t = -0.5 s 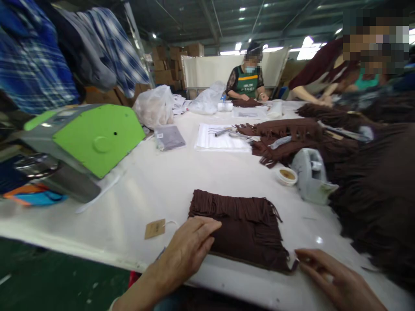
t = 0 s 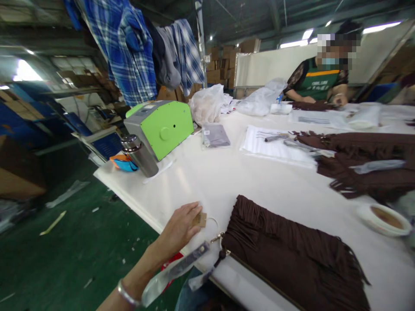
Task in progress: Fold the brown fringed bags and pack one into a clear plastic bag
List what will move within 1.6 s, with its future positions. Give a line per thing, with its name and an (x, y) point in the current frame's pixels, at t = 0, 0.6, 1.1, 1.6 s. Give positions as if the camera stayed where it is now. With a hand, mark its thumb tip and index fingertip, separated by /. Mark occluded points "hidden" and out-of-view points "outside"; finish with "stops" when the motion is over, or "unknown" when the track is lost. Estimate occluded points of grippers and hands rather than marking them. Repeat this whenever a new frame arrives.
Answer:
brown fringed bag: (289, 257) (287, 256) (292, 257) (304, 253)
brown cardboard hang tag: (199, 220) (204, 209) (203, 205) (203, 202)
left hand: (195, 226)/(202, 210) (202, 213)/(206, 203) (202, 210)/(206, 199) (203, 207)/(207, 197)

